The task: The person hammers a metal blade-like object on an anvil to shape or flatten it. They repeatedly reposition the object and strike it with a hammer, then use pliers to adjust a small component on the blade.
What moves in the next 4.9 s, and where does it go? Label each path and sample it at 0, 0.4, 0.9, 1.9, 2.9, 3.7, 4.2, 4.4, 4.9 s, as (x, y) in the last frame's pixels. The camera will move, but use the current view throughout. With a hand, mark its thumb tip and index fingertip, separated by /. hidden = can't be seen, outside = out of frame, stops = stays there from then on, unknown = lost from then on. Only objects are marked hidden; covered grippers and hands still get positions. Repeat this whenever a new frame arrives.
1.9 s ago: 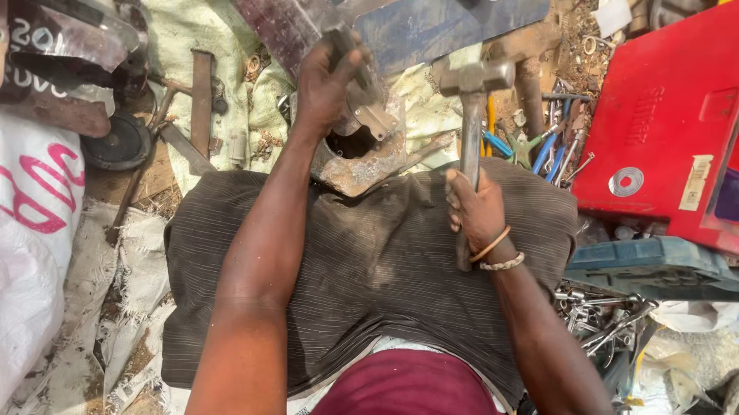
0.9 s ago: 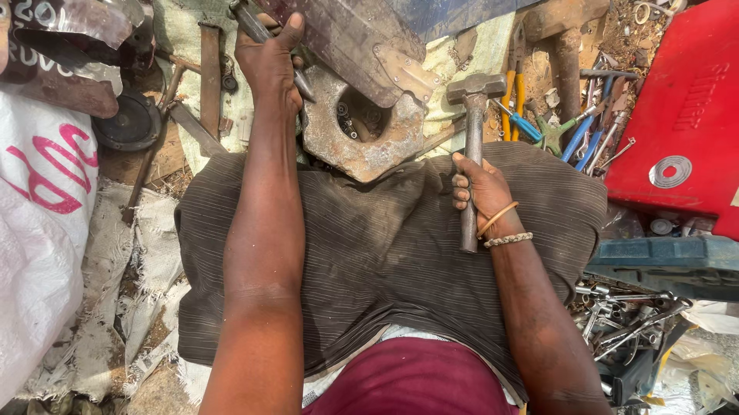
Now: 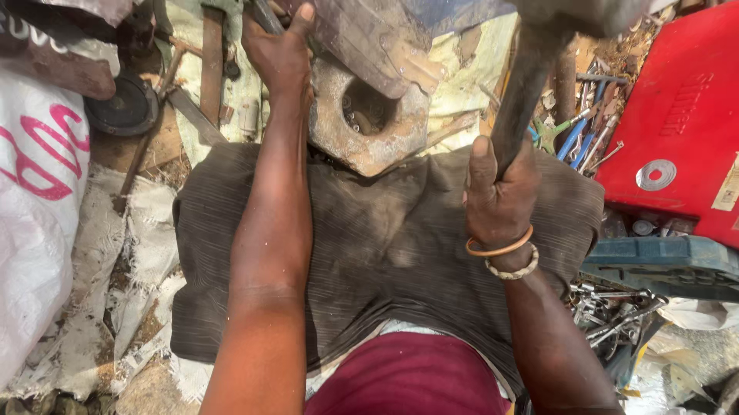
steel hammer: (529, 81) (444, 110) (443, 137) (522, 126) (649, 114) (599, 113) (485, 103) (490, 140) (465, 153)
steel punch: (275, 25) (266, 12) outside (430, 32) (443, 48) (432, 36) (417, 44) (385, 28) (255, 24)
dark maroon metal fan blade: (358, 37) (344, 3) outside (315, 6) stops
small metal blade bracket: (418, 69) (407, 40) (420, 42) hidden hidden hidden hidden (416, 58) (416, 58)
left hand: (314, 21)/(285, 7) (310, 8)/(281, 6) outside (433, 46)/(445, 12) (446, 56)/(450, 19) (448, 47)/(446, 11) (436, 63)/(433, 39) (397, 34)/(393, 39) (270, 20)/(247, 29)
right hand: (474, 147)/(477, 154) (434, 155)/(446, 172) (429, 160)/(435, 173) (495, 167)/(494, 186) (496, 137)/(511, 143) (541, 175)/(559, 181) (463, 157)/(482, 149) (451, 178)/(466, 180) (437, 169)/(449, 160)

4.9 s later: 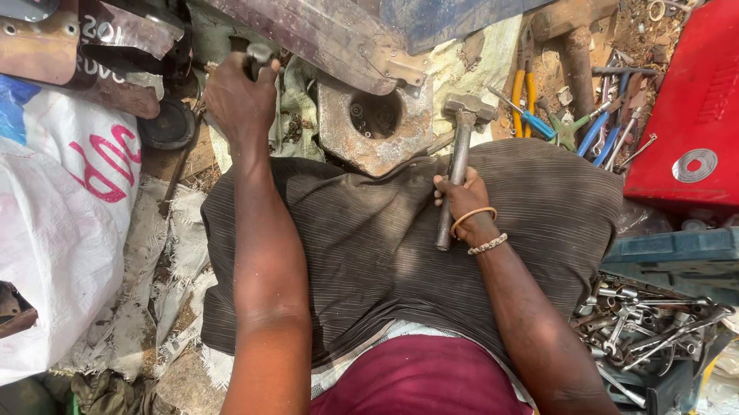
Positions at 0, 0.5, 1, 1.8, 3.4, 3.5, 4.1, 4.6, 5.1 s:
steel hammer: (458, 161) (435, 188) (443, 170) (509, 156) (436, 176) (567, 108) (604, 99) (443, 105) (490, 164)
steel punch: (256, 63) (254, 113) stops
dark maroon metal fan blade: (306, 35) (311, 49) (369, 51) (339, 61) (339, 82) (346, 72) (354, 72) (344, 75) (343, 87)
small metal blade bracket: (401, 69) (410, 103) (414, 151) (397, 146) (399, 170) (395, 151) (402, 148) (393, 140) (407, 161)
left hand: (272, 60)/(254, 70) (310, 54)/(309, 65) (330, 34)/(292, 25) (329, 41)/(312, 29) (334, 56)/(318, 66) (325, 53)/(314, 68) (330, 54)/(315, 62) (318, 53)/(301, 55) (327, 55)/(308, 53)
right hand: (435, 179)/(446, 170) (407, 150)/(437, 103) (434, 132)/(456, 119) (491, 174)/(511, 142) (423, 200)/(431, 176) (516, 171)/(549, 126) (574, 194)/(587, 158) (463, 193)/(477, 176) (471, 176)/(477, 178)

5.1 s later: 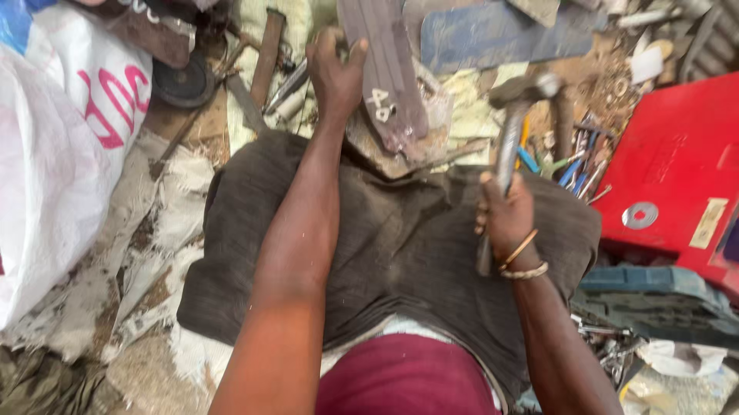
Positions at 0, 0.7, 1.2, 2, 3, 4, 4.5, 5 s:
steel hammer: (506, 161) (454, 159) (437, 171) stops
dark maroon metal fan blade: (379, 60) (391, 40) outside (320, 15) (337, 38) (331, 23) (328, 15) outside
small metal blade bracket: (413, 150) (429, 125) (441, 103) (442, 104) (448, 91) (441, 98) stops
blue-handled screwdriver: (524, 157) (524, 157) (505, 139) (504, 116) (438, 78) (447, 119) (477, 126) (495, 130)
yellow-handled pliers: (523, 133) (523, 133) (523, 133) (523, 133) (523, 133) (523, 133) (523, 133) (519, 94)
left hand: (361, 26)/(341, 19) (410, 22)/(390, 15) (433, 89)/(398, 44) (406, 93)/(375, 71) (429, 81)/(401, 62) (433, 91)/(403, 71) (431, 89)/(396, 59) (429, 88)/(390, 64)
right hand: (482, 171)/(485, 174) (435, 163)/(456, 143) (498, 159)/(503, 148) (502, 127)/(513, 119) (433, 45)/(450, 34) (476, 82)/(458, 94) (509, 69)/(502, 79) (497, 100)/(501, 105)

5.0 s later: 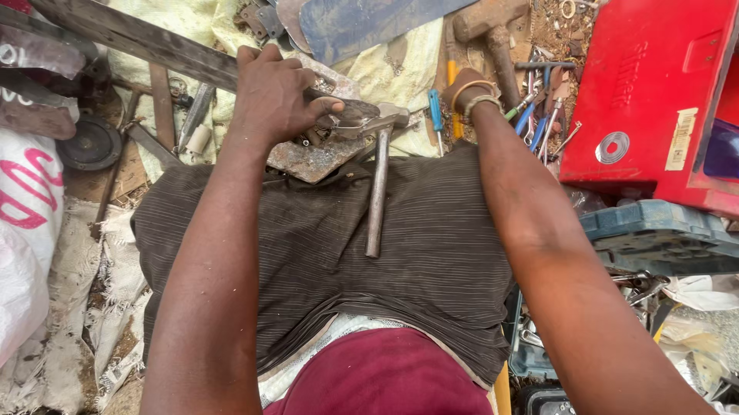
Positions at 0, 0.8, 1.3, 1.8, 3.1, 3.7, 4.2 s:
dark maroon metal fan blade: (202, 63) (237, 85) (247, 94) (233, 77) (238, 73) (235, 71) (255, 77)
yellow-handled pliers: (454, 81) (390, 145) (330, 128) (376, 94) (377, 100) (365, 86) (361, 97)
left hand: (341, 110)/(302, 99) (356, 96)/(319, 91) (366, 104)/(323, 99) (370, 107)/(327, 109) (369, 109)/(321, 104) (356, 68)/(330, 87) (361, 49)/(342, 70)
right hand: (447, 90)/(456, 92) (435, 166)/(415, 157) (389, 129)/(377, 133) (449, 18)/outside (384, 51)/(383, 62) (385, 34)/(379, 52) (357, 77)/(366, 99)

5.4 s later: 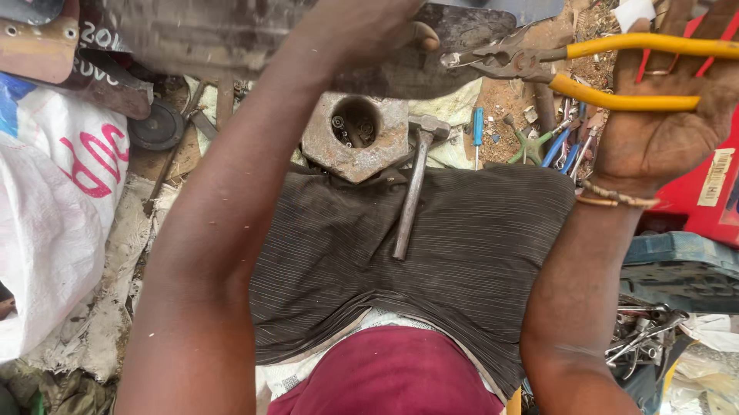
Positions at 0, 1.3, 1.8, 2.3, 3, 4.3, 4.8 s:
steel hammer: (415, 182) (456, 134) (377, 136) (370, 121) (437, 119) (391, 206) (379, 202)
dark maroon metal fan blade: hidden (213, 144) (203, 148) (200, 136) (197, 135) hidden hidden
small metal blade bracket: hidden (332, 56) (332, 65) (332, 64) (341, 71) hidden (365, 83)
yellow-handled pliers: (583, 69) (526, 114) stops
right hand: outside (461, 146)/(477, 112) (393, 153)/(399, 104) (388, 140)/(397, 128) (438, 124)/(442, 132) (373, 222)/(379, 219) (365, 225)/(378, 210)

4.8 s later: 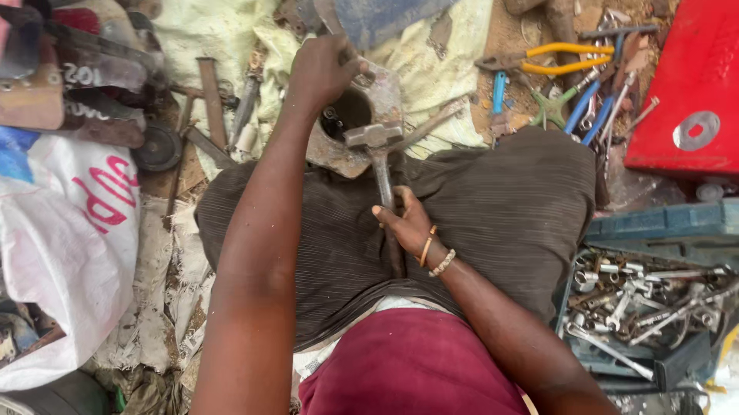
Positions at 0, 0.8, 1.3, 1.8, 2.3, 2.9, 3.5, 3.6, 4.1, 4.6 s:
steel hammer: (385, 187) (376, 213) stops
small metal blade bracket: (356, 67) (357, 78) (363, 163) hidden hidden hidden hidden hidden hidden hidden
left hand: (355, 69)/(344, 68) (359, 97)/(346, 88) (353, 166)/(349, 151) (222, 238)/(215, 230) (321, 183)/(314, 176) (330, 105)/(328, 106) (348, 97)/(349, 93) (349, 95)/(351, 92) (349, 91)/(348, 87) (359, 93)/(348, 89)
right hand: (376, 210)/(389, 194) (490, 126)/(497, 115) (423, 155)/(420, 142) (456, 111)/(454, 110) (444, 112)/(443, 110) (418, 83)/(418, 84) (408, 83)/(408, 82) (411, 84)/(411, 83) (406, 91)/(406, 90) (411, 80)/(419, 102)

